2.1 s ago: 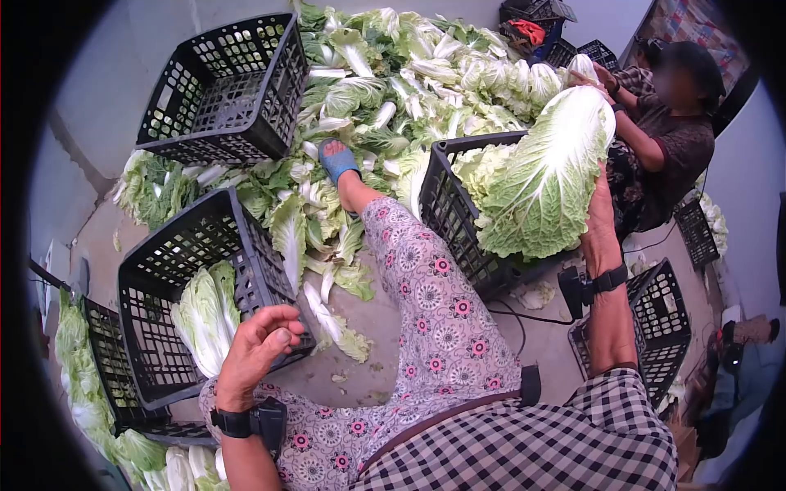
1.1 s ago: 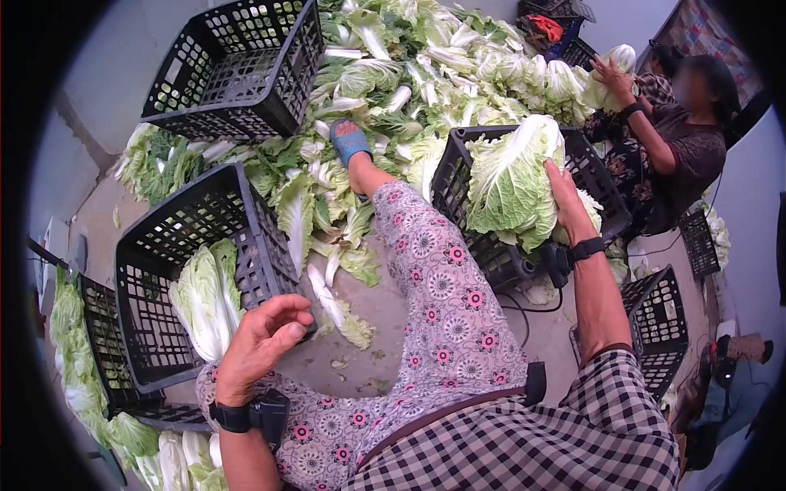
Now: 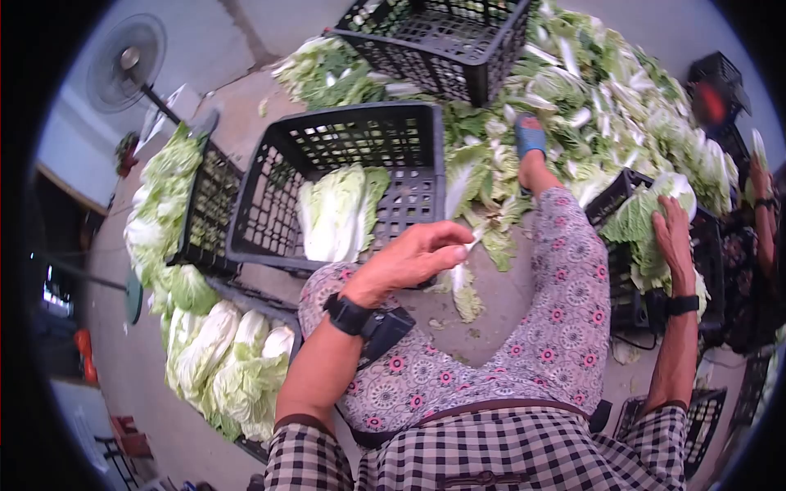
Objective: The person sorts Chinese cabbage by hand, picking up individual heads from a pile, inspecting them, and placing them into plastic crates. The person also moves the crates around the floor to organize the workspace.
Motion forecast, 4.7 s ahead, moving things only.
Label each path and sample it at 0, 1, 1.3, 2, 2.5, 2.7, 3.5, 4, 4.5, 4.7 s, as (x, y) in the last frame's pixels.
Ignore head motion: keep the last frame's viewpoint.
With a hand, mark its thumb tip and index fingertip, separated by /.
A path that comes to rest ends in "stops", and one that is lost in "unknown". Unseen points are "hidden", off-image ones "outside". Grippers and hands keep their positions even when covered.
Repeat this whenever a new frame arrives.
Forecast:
large pale Chinese cabbage: (335, 215) (335, 215) (337, 213) (333, 191) (418, 170) (493, 218) (562, 203) (513, 152) (569, 216) (555, 223)
left hand: (466, 253)/(471, 244) (314, 189)/(306, 195) (327, 213)/(303, 212) (324, 192)/(320, 200) (374, 147)/(398, 157) (424, 130)/(480, 169) (439, 158)/(444, 115) (501, 206)/(471, 152) (532, 242)/(488, 141) (530, 269)/(514, 181)
right hand: (657, 215)/(664, 197) (559, 248)/(562, 226) (559, 238)/(565, 221) (556, 231)/(565, 215) (556, 247)/(584, 138) (532, 266)/(580, 143) (628, 218)/(591, 190) (627, 203)/(611, 147) (648, 199)/(588, 167) (627, 200)/(570, 174)

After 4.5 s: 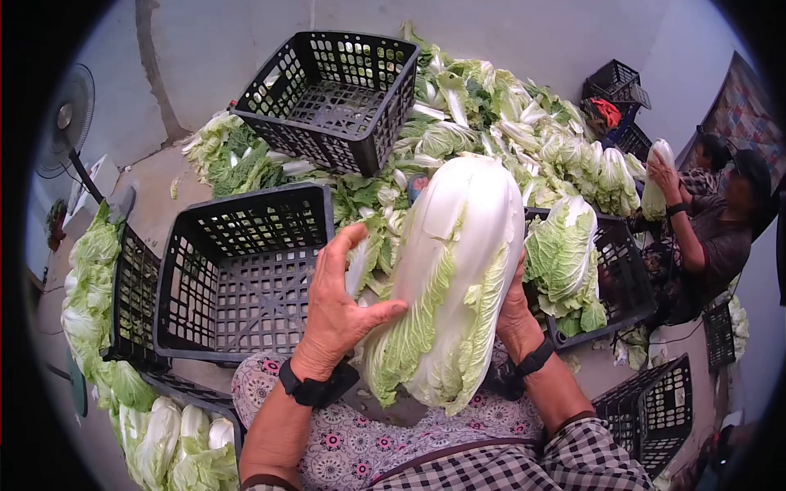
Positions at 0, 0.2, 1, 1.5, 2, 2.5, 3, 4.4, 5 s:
large pale Chinese cabbage: (452, 280) (440, 289) (420, 276) (588, 267) (631, 280) (605, 287) (610, 291) stops
black plastic crate with grey rim: (248, 273) (248, 273) (248, 273) (248, 273) (248, 273) (248, 273) (248, 273) (258, 289) (257, 264)
left hand: (415, 315)/(362, 229) (414, 342)/(397, 256) (417, 318)/(389, 252) (428, 328)/(423, 289) (423, 327)/(417, 302) (424, 328)/(415, 310) (408, 327)/(409, 305) (201, 331)/(218, 335) (184, 331)/(183, 331)
right hand: (525, 246)/(466, 227) (503, 253)/(449, 239) (447, 319)/(454, 255) (629, 280)/(610, 258) (648, 273)/(645, 267) (620, 271)/(624, 266) (636, 259)/(640, 251) (330, 262)/(349, 245) (325, 291)/(330, 255)

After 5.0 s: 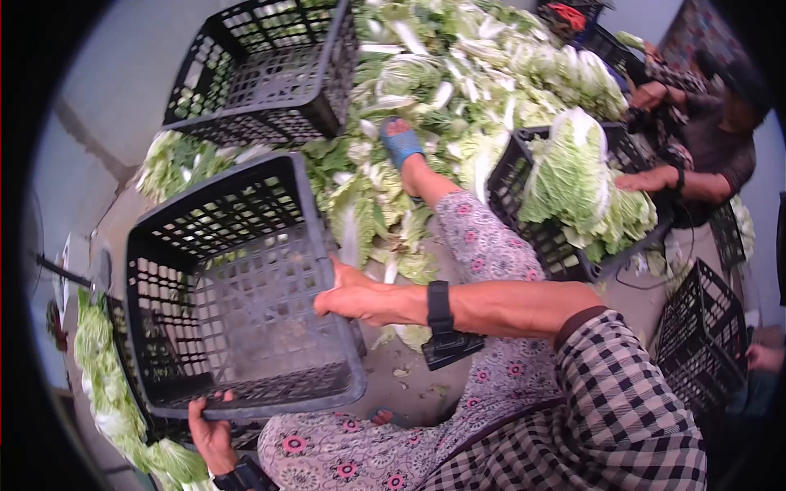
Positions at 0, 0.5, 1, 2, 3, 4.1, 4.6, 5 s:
black plastic crate with grey rim: (239, 288) (384, 253) (655, 189) (716, 304) (680, 339) hidden hidden hidden
dark grey crate of cabbages: (245, 484) (245, 484) (245, 484) (245, 484) (245, 484) (245, 484) outside (268, 481)

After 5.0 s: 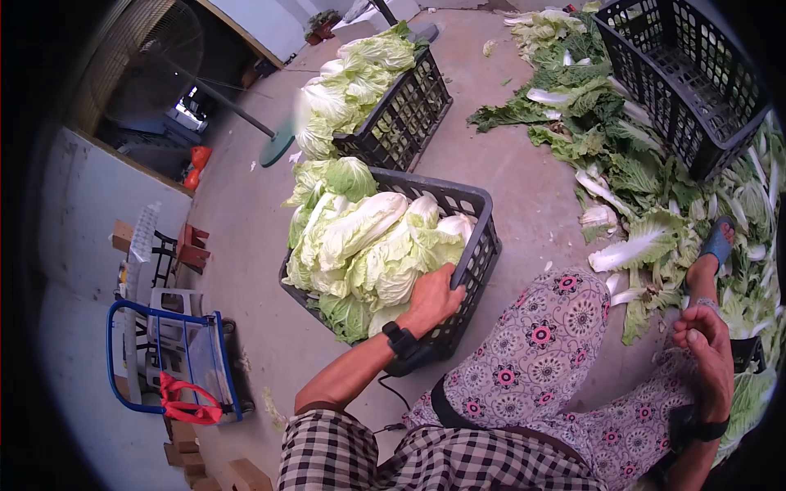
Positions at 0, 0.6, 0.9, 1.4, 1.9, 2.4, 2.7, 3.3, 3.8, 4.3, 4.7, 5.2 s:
dark grey crate of cabbages: (393, 268) (420, 243) (420, 243) (427, 241) (438, 236) (499, 196) (499, 192) (497, 187) (510, 190) stops
slender white Chinese cabbage: (362, 228) (362, 228) (362, 228) (362, 228) (362, 228) (362, 228) (362, 228) (362, 228) (362, 228) (499, 139) (626, 144) (631, 205)
left hand: (461, 288)/(451, 281) (483, 251)/(483, 235) (304, 315)/(305, 311) (318, 298)/(320, 300) (318, 285)/(320, 286) (383, 175)/(381, 177) (397, 188)/(387, 191) (507, 291)/(500, 266) (503, 231)/(494, 215) (499, 121)/(492, 103) (611, 192)/(589, 135) (651, 256)/(639, 184)
right hand: (692, 331)/(687, 317) (718, 303)/(710, 284) (660, 212)/(658, 194) (545, 233)/(522, 211) (528, 266)/(522, 263) (588, 273)/(580, 255) (627, 252)/(622, 228) unknown

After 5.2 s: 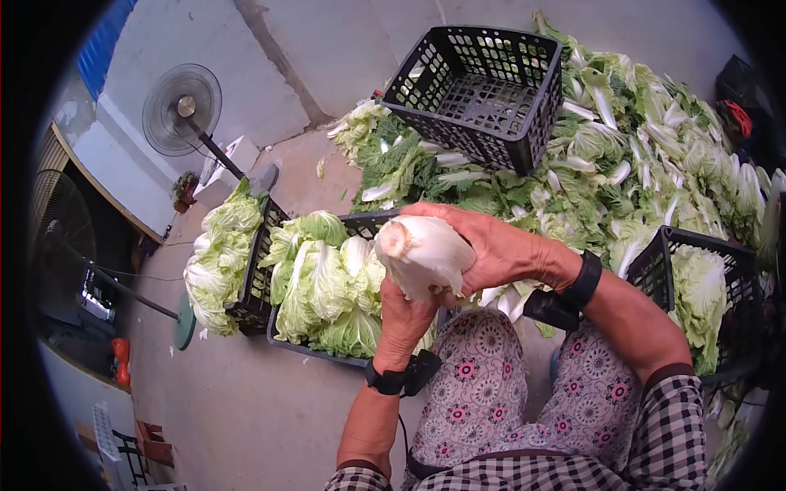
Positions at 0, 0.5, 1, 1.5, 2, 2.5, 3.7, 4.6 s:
slender white Chinese cabbage: (424, 258) (444, 163) (709, 208) (707, 275) (703, 263) (701, 261) (705, 269) (705, 269)
pale yellow-green Chinese cabbage: (397, 268) (397, 268) (397, 268) (397, 268) (397, 268) (407, 269) (512, 224) (517, 231)
left hand: (455, 282)/(418, 241) (428, 238)/(441, 181) (402, 289)/(410, 276) (387, 316)/(389, 304) (373, 257)/(358, 243) (405, 255)/(385, 247) (480, 283)/(420, 227) (542, 309)/(473, 223)
right hand: (447, 297)/(409, 206) (463, 212)/(453, 148) (709, 189)/(707, 178) (711, 255)/(709, 259) (693, 253)/(717, 243) (695, 253)/(707, 236) (505, 244)/(502, 144) (537, 284)/(515, 186)

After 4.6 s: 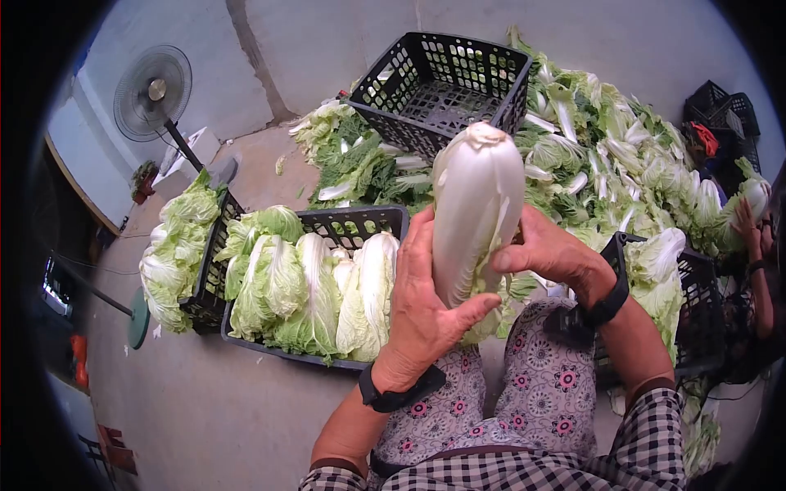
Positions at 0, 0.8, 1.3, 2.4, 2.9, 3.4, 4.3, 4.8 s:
pale yellow-green Chinese cabbage: (476, 221) (490, 238) (522, 240) (661, 275) (684, 334) (664, 340) (650, 327) hidden
left hand: (500, 296)/(435, 214) (481, 293)/(435, 237) (517, 316)/(478, 248) (490, 344)/(491, 311) (489, 335)/(488, 306) (486, 336)/(486, 307) (475, 332)/(482, 307) (276, 268)/(237, 258)
right hand: (496, 269)/(475, 183) (526, 273)/(489, 227) (545, 279)/(520, 236) (683, 276)/(669, 257) (701, 321)/(697, 319) (684, 324)/(701, 324) (661, 313)/(672, 288) (595, 270)/(598, 238)

